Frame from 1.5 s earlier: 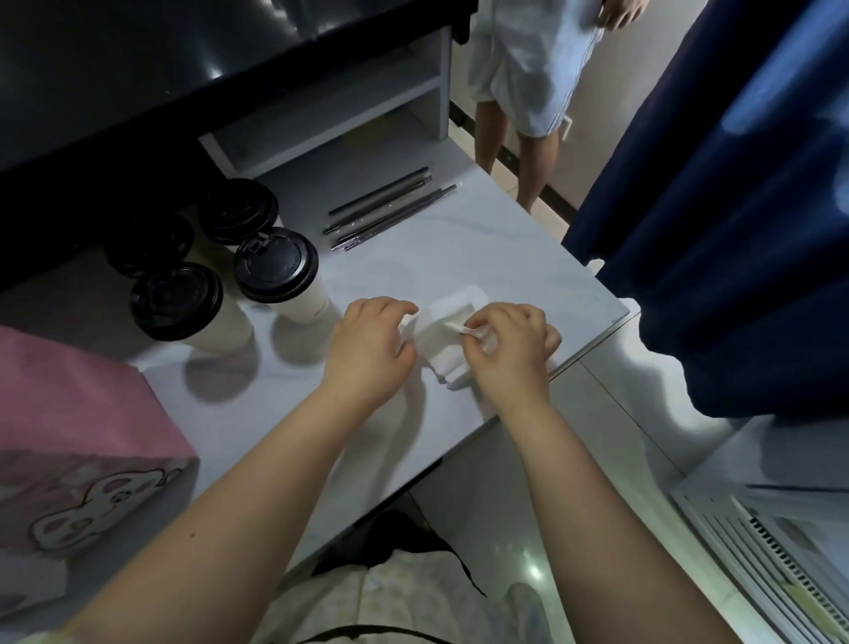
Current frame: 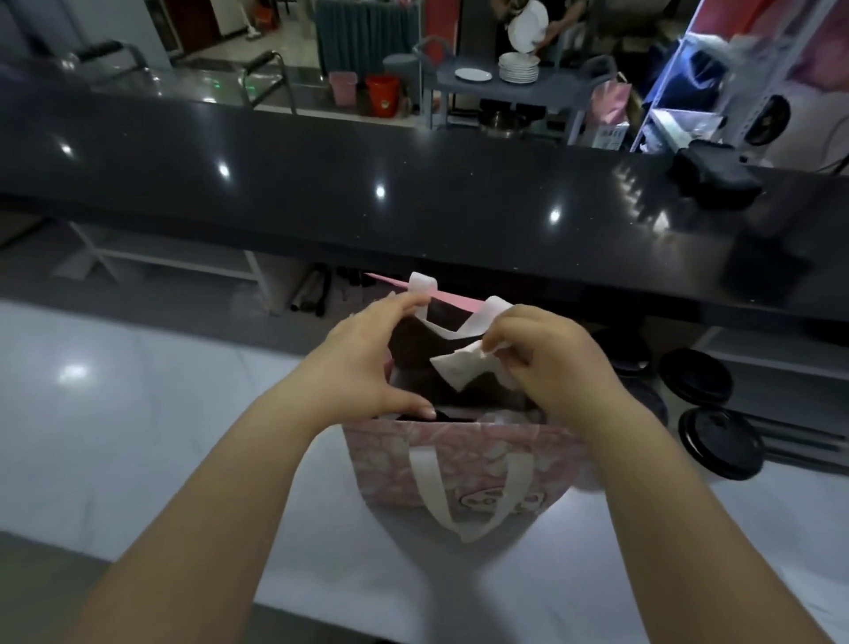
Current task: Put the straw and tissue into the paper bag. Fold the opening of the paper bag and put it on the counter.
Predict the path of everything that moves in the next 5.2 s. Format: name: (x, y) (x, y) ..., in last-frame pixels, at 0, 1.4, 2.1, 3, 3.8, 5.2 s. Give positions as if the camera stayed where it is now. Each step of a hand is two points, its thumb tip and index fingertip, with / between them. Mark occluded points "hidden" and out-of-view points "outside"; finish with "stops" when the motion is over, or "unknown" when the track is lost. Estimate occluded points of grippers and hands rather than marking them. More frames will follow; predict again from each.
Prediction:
pink cat-print bag with white handles: (458, 438) (459, 430) (442, 424) (442, 419) (438, 426) (432, 448)
left hand: (439, 419)/(435, 298) (390, 413)/(386, 381) (357, 384)/(358, 381) (377, 378)/(396, 325) (376, 362)/(370, 347) (355, 390)/(359, 370)
right hand: (506, 353)/(486, 348) (545, 417)/(543, 405) (542, 422)/(546, 410) (535, 405)/(535, 385) (532, 393)/(539, 359) (533, 389)/(528, 381)

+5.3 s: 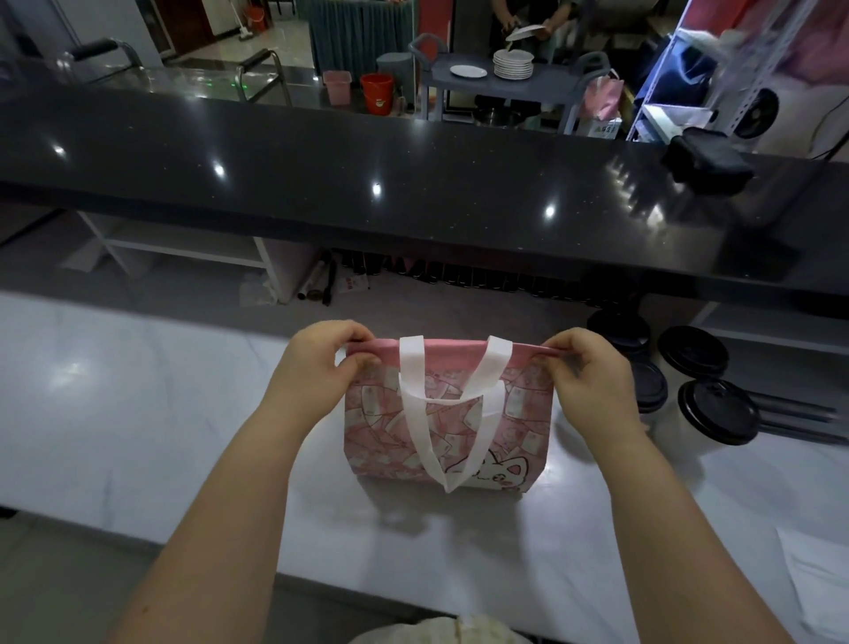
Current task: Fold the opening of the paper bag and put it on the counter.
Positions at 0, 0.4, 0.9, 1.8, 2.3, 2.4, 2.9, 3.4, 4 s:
pink cat-print bag with white handles: (448, 414) (451, 417) (455, 421) (455, 423) (454, 420) (454, 418) (443, 396) (448, 400) (370, 370)
left hand: (369, 358)/(374, 347) (387, 339)/(396, 321) (436, 360)/(446, 367) (404, 370)/(393, 342) (356, 370)/(368, 356) (354, 365)/(363, 363) (353, 399)/(344, 376) (354, 443)/(348, 427) (281, 444)/(273, 440)
right hand: (549, 359)/(541, 354) (532, 334)/(521, 319) (489, 361)/(479, 369) (543, 370)/(526, 360) (556, 370)/(539, 352) (563, 371)/(539, 359) (518, 401)/(534, 372) (520, 435)/(521, 426) (461, 410)/(462, 399)

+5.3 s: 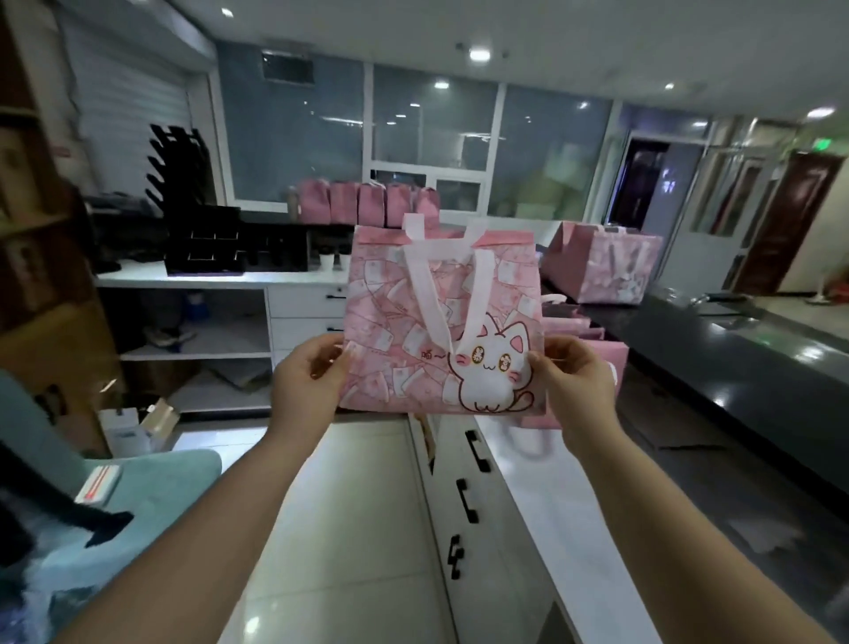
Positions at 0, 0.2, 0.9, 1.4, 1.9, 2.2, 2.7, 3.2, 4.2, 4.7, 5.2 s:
pink cat-print bag with white handles: (444, 321) (439, 266) (449, 188) (530, 195) (656, 251) (654, 275) (652, 288) (646, 292) (630, 284) stops
left hand: (354, 348)/(351, 335) (368, 296)/(363, 293) (402, 203)/(401, 202) (485, 202)/(484, 198) (602, 245)/(598, 241) (616, 270)/(615, 267) (612, 286)/(616, 279) (615, 288)/(613, 282) (591, 281)/(599, 275) (589, 282)/(592, 279) (588, 297)/(596, 295)
right hand: (531, 351)/(534, 345) (510, 289)/(514, 284) (493, 204)/(496, 201) (556, 212)/(558, 206) (685, 257)/(687, 251) (662, 298)/(685, 286) (615, 295)/(651, 292) (623, 285)/(647, 288) (620, 292)/(622, 288) (603, 287)/(606, 280) (592, 303)/(595, 297)

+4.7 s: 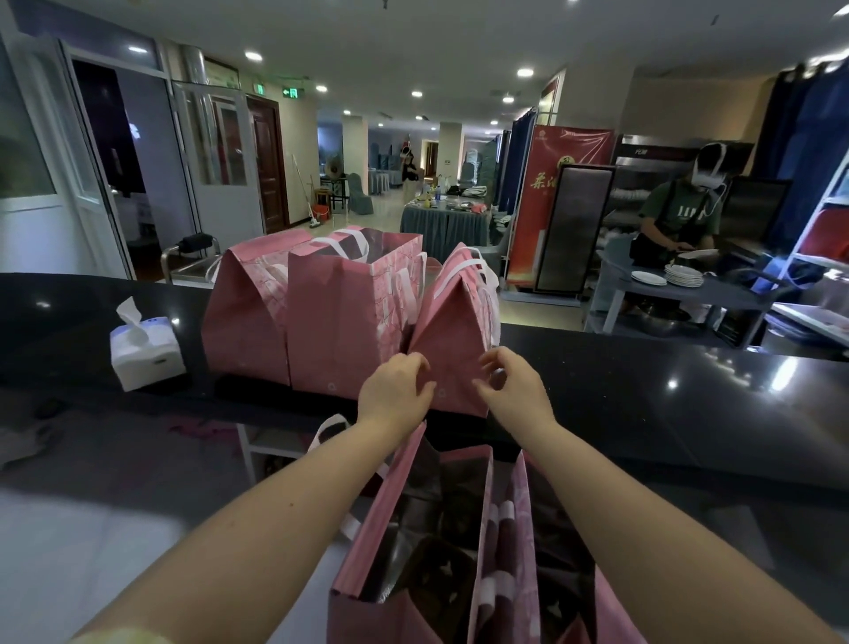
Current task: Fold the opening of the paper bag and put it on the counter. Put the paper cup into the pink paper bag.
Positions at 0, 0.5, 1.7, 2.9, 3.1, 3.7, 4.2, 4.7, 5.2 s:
pink cat-print bag with white handles: (564, 564) (564, 564) (585, 626) outside outside outside outside outside hidden
left hand: (432, 380)/(426, 369) (527, 438)/(517, 416) outside/(604, 633) (614, 626)/(611, 588) (635, 642)/(619, 613) outside outside outside unknown
right hand: (475, 381)/(478, 367) (550, 448)/(534, 427) outside outside outside outside outside unknown

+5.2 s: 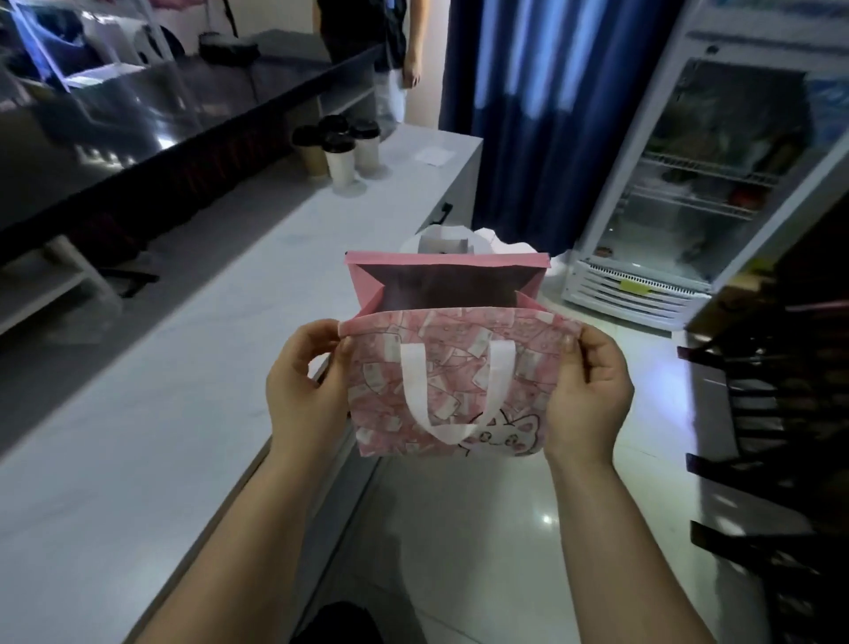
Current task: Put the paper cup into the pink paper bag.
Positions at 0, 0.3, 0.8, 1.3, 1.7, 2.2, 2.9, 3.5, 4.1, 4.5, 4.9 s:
pink cat-print bag with white handles: (451, 359) (479, 258) (425, 117) (366, 101) (348, 131) (351, 138) (333, 161) (334, 139) stops
white paper cup with black lid: (340, 159) (340, 159) (340, 159) (340, 159) (340, 159) (340, 159) (340, 159) (340, 159) (338, 161) (331, 34) (331, 131)
left hand: (351, 340)/(351, 332) (406, 233)/(408, 223) (373, 118)/(373, 106) (327, 104)/(328, 94) (319, 146)/(315, 133) (305, 129)/(304, 121) (331, 163)/(281, 118) (351, 154)/(287, 113) (347, 156)/(288, 111) (338, 165)/(278, 111) (350, 165)/(272, 114)
right hand: (571, 337)/(564, 326) (575, 254)/(570, 242) (489, 103)/(484, 95) (406, 86)/(402, 79) (369, 116)/(368, 105) (346, 112)/(342, 102) (344, 153)/(306, 112) (345, 117)/(336, 102) (337, 165)/(323, 138) (341, 27)/outside (337, 145)/(299, 127)

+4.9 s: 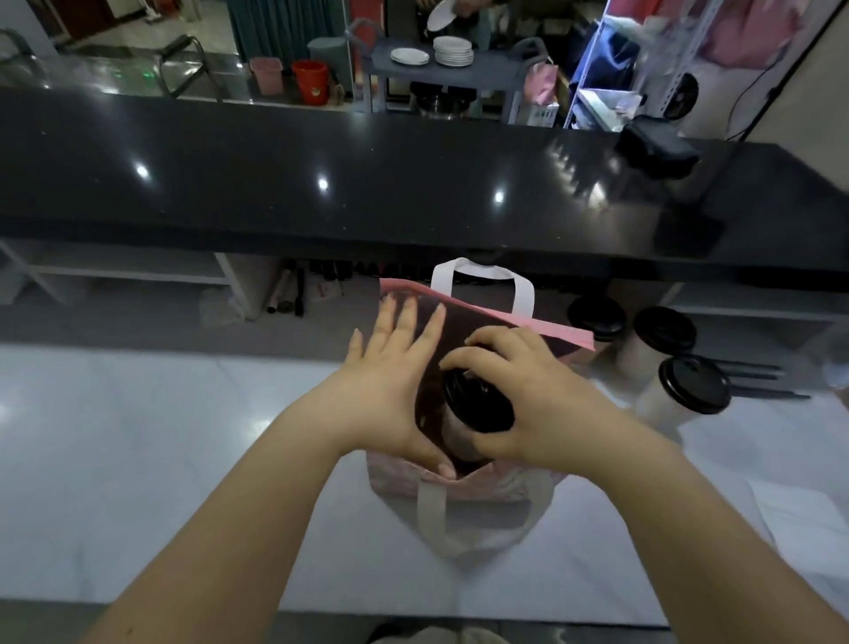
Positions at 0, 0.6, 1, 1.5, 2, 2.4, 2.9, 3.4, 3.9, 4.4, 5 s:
pink cat-print bag with white handles: (471, 412) (461, 407) (459, 419) (472, 415) (484, 410) (483, 411) (484, 411) (472, 413) (485, 417) (488, 425) (499, 433)
white paper cup with black lid: (475, 409) (427, 425) (413, 445) (451, 446) stops
white paper cup with black lid: (682, 393) (682, 393) (682, 393) (682, 393) (682, 393) (676, 382) (645, 319) (471, 404) (528, 402) (498, 417) (494, 436)
left hand: (453, 475)/(441, 302) (444, 462)/(425, 302) (429, 484)/(414, 317) (436, 459)/(427, 296) (484, 457)/(463, 297) (474, 449)/(450, 293) (474, 451)/(457, 297) (455, 450)/(439, 296) (464, 473)/(462, 319) (469, 474)/(465, 328) (473, 476)/(448, 320)
right hand: (462, 434)/(439, 356) (422, 445)/(398, 385) (399, 459)/(377, 396) (458, 414)/(430, 363) (634, 380)/(645, 354) (638, 384)/(686, 341) (629, 327)/(665, 252) (451, 424)/(449, 349) (515, 415)/(496, 351) (493, 426)/(478, 365) (463, 428)/(470, 379)

